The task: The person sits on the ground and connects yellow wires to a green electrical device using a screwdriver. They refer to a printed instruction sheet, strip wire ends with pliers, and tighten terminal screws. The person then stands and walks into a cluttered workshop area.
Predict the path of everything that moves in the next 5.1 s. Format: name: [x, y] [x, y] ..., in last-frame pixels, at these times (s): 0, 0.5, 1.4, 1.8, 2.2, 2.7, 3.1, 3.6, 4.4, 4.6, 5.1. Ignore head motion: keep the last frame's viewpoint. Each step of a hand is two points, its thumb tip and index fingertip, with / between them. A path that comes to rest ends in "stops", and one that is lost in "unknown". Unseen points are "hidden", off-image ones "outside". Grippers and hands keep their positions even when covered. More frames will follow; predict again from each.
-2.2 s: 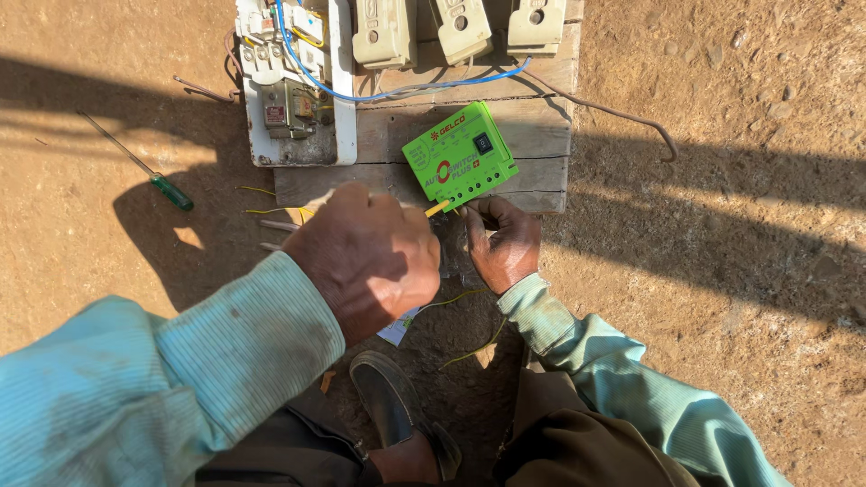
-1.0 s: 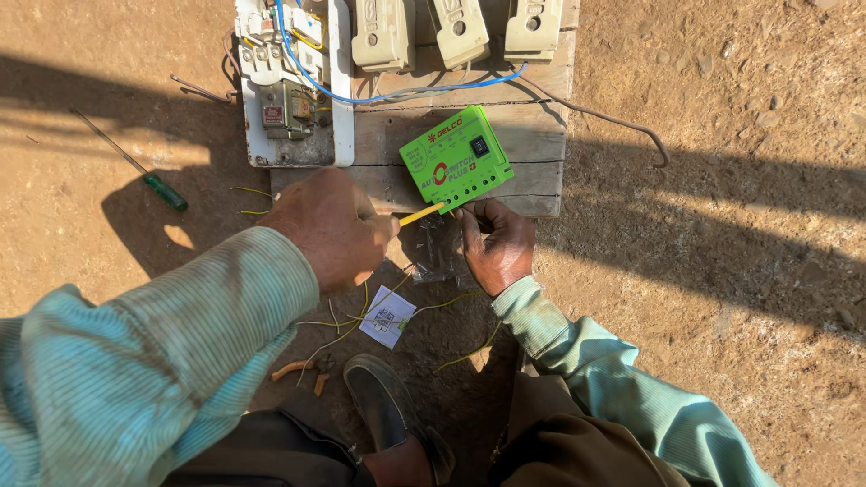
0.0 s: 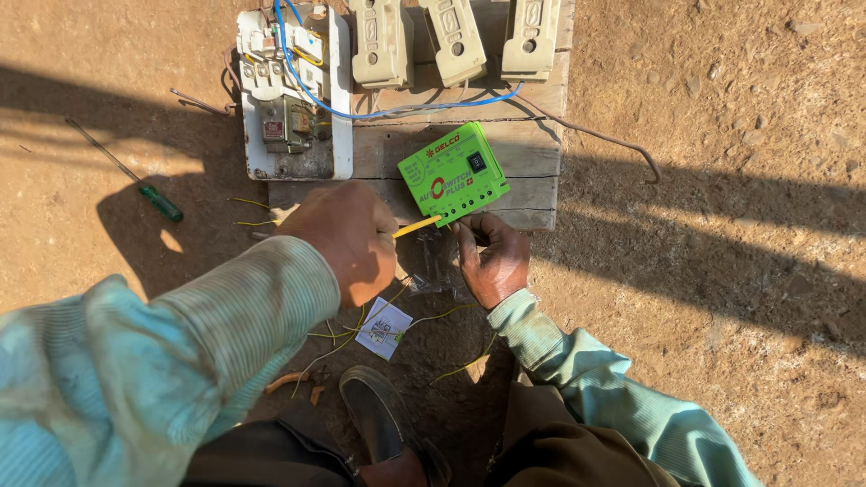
yellow-shaft screwdriver with green handle: [399, 233] [401, 233] hidden hidden [235, 333] [245, 336] stops
yellow wire: [457, 308] [457, 308] [457, 308] [457, 308] [457, 308] [466, 392] [441, 324] stops
yellow wire: [491, 344] [491, 344] [491, 344] [491, 344] [491, 344] [513, 332] [533, 322] [472, 318] stops
yellow wire: [346, 333] [346, 333] [346, 333] [346, 333] [346, 333] [330, 327] [334, 338] [388, 329] [430, 211] [432, 196] [396, 271]
left hand: [386, 238]/[390, 230] [377, 255]/[390, 237] [406, 284]/[395, 280] [405, 235]/[400, 228] [228, 342]/[222, 336] [385, 316]/[376, 302] [387, 328]/[388, 322] [406, 345]/[403, 328] [435, 198]/[445, 209] [428, 195]/[439, 208] [474, 250]/[473, 243]
right hand: [458, 222]/[460, 221] [457, 221]/[459, 220] [454, 216]/[461, 216] [458, 202]/[468, 202] [483, 225]/[482, 221] [532, 338]/[527, 351] [551, 339]/[572, 340] [445, 295]/[443, 301] [487, 222]/[502, 146] [482, 209]/[506, 155] [493, 181]/[507, 142]

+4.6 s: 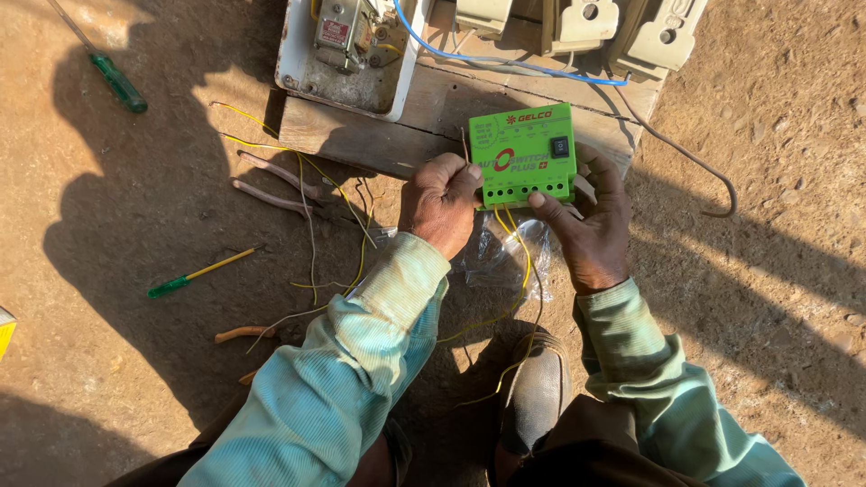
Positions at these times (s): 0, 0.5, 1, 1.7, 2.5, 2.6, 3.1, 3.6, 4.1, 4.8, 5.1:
yellow wire: [467, 169] [415, 240] [380, 253] [375, 245] [380, 245] [382, 243] [379, 245] [434, 272] [436, 264] [459, 257] [476, 259]
left hand: [472, 167]/[477, 184] [521, 239]/[518, 231] [495, 186]/[493, 177] [493, 174]/[486, 180] [501, 181]/[494, 190] [500, 180]/[491, 188] [498, 196]/[489, 202] [529, 213]/[519, 213] [529, 236]/[520, 213] [311, 194]/[308, 172] [234, 320]/[238, 311]
right hand: [532, 197]/[569, 148] [552, 171]/[568, 135] [549, 155]/[562, 140] [549, 151]/[554, 137] [543, 154]/[557, 138] [541, 154]/[557, 138] [539, 164]/[557, 132] [559, 196]/[577, 186] [528, 214]/[522, 216] [539, 206]/[535, 206] [550, 205]/[545, 202]

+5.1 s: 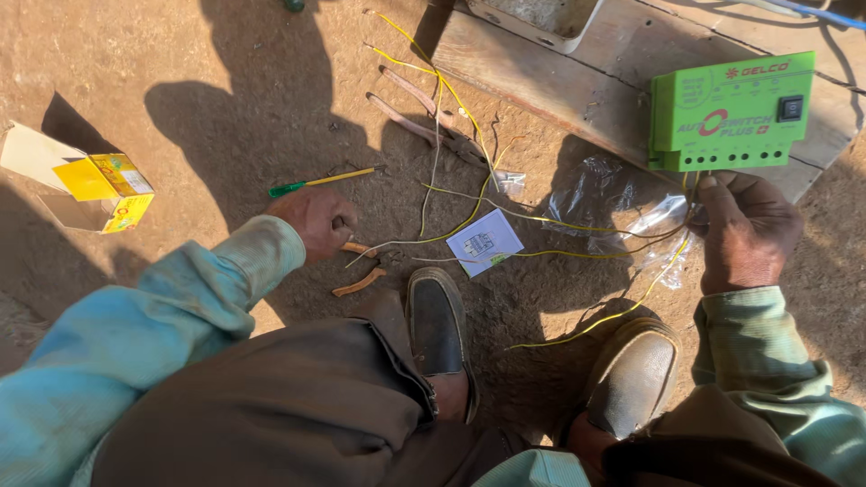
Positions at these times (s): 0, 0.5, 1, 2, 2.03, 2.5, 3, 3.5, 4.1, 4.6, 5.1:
yellow-shaft screwdriver with green handle: [322, 181] [322, 181] [330, 186] [693, 128] [699, 128] hidden hidden hidden hidden [764, 154] [764, 152]
yellow wire: [595, 229] [599, 234] [575, 232] [564, 228] [564, 229] [583, 230] [607, 232] [637, 235] [617, 231] [608, 230] [595, 229]
left hand: [344, 235]/[347, 228] [346, 224]/[340, 205] [309, 211]/[305, 200] [608, 127]/[609, 119] [614, 128]/[606, 125] [764, 162]/[721, 141] [730, 194]/[699, 170] [714, 199]/[691, 172] [671, 202]/[676, 173] [651, 179]/[635, 151] [659, 167]/[647, 166]
right hand: [711, 184]/[706, 179] [731, 190]/[728, 185] [712, 196]/[710, 192] [662, 192]/[656, 189] [661, 192]/[655, 189] [670, 179]/[664, 176] [690, 154]/[682, 154] [702, 148]/[693, 151] [688, 155]/[677, 157] stops

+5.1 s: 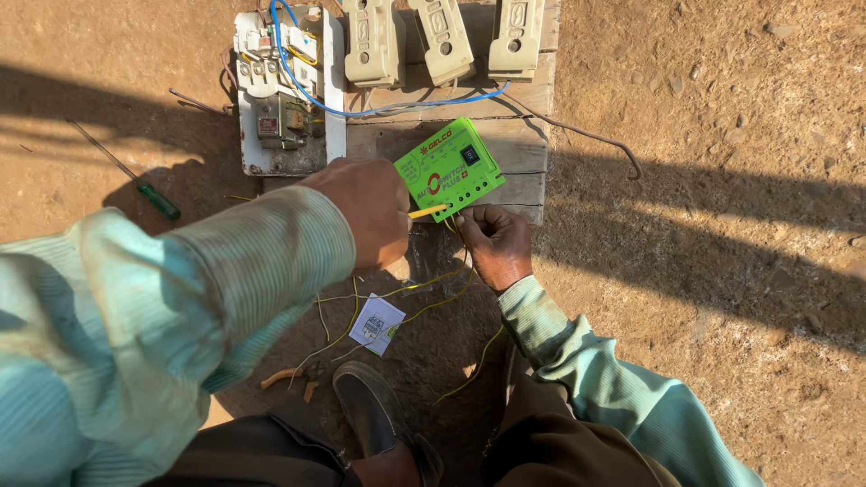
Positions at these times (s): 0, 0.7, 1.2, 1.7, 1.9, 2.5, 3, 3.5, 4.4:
yellow wire: [419, 284] [445, 276] [435, 279] [424, 282] [420, 282] [420, 283] [419, 281] hidden hidden
left hand: [390, 240]/[392, 239] [400, 264]/[397, 250] [414, 254]/[402, 248] [401, 243]/[396, 237] [383, 234]/[387, 227] [374, 245]/[383, 228] [377, 246]/[390, 240] [413, 248]/[408, 242] [449, 244]/[435, 231]
right hand: [450, 203]/[450, 207] [451, 201]/[451, 208] [451, 197]/[450, 201] [447, 195]/[446, 198] [448, 198]/[448, 202] [447, 197]/[449, 207] [445, 195]/[445, 198] [433, 196]/[439, 194] [422, 204]/[438, 171]

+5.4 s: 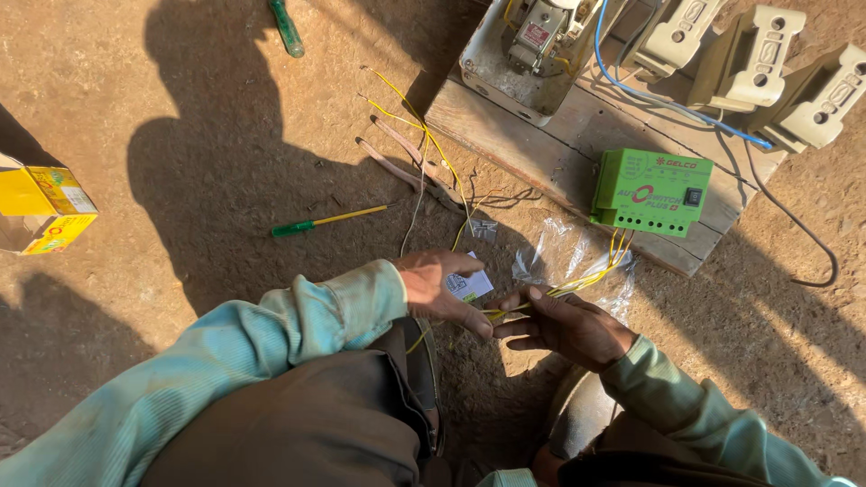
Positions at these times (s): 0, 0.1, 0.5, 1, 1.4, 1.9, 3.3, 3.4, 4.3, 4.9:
printed instruction sheet: [467, 280] [467, 280] [467, 280] [467, 280] [462, 300] [462, 300] [521, 216] [569, 176] [648, 209] [705, 189]
yellow wire: [537, 298] [532, 285] [500, 266] [498, 275] [498, 275] [498, 275] hidden hidden hidden hidden
yellow wire: [541, 300] [536, 288] [506, 270] [488, 270] [488, 270] [488, 270] hidden hidden hidden hidden
yellow wire: [533, 299] [527, 286] [470, 233] [478, 247] [478, 247] [478, 247] hidden hidden hidden hidden
left hand: [482, 329]/[476, 264] [496, 347]/[494, 311] [412, 213]/[421, 192] [456, 307]/[445, 262] [454, 299]/[435, 290] [451, 304]/[432, 281] [522, 225]/[490, 218] [573, 189]/[537, 183] [583, 246]/[596, 239] [666, 266]/[686, 211]
right hand: [537, 290]/[502, 307] [534, 274]/[496, 286] [599, 320]/[601, 295] [553, 355]/[548, 326] [542, 354]/[538, 327] [504, 339]/[490, 302] [553, 233]/[546, 190] [606, 193]/[609, 157] [593, 232]/[702, 136] [779, 194]/[683, 161]

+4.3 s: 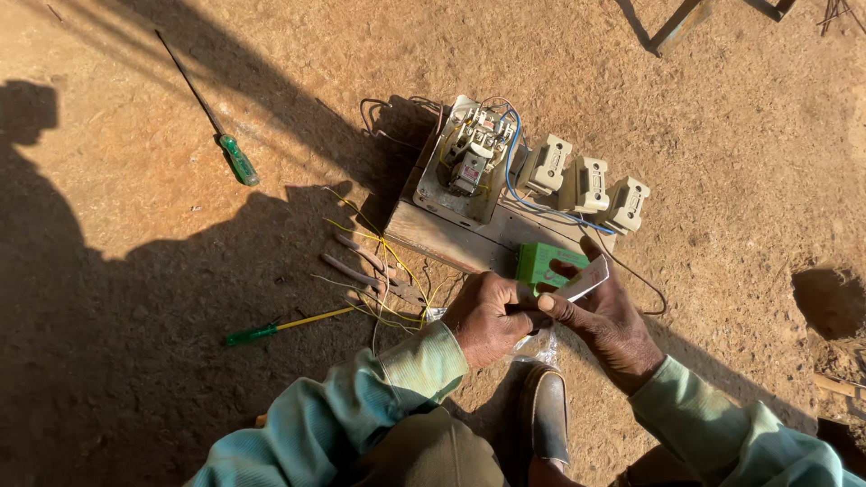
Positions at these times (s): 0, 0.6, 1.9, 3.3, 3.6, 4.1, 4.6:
printed instruction sheet: [575, 285] [598, 270] [570, 273] [481, 292] [428, 303] [351, 325] [336, 334]
left hand: [539, 316]/[544, 310] [591, 320]/[586, 283] [569, 279]/[550, 269] [439, 246]/[439, 246] [364, 294]/[369, 281] [278, 347]/[276, 341] [263, 357]/[264, 344]
right hand: [549, 305]/[581, 239] [635, 269]/[574, 253] [579, 281]/[545, 270] [533, 305]/[521, 279] [492, 320]/[476, 295] [428, 304]/[416, 302] [417, 302]/[408, 302]

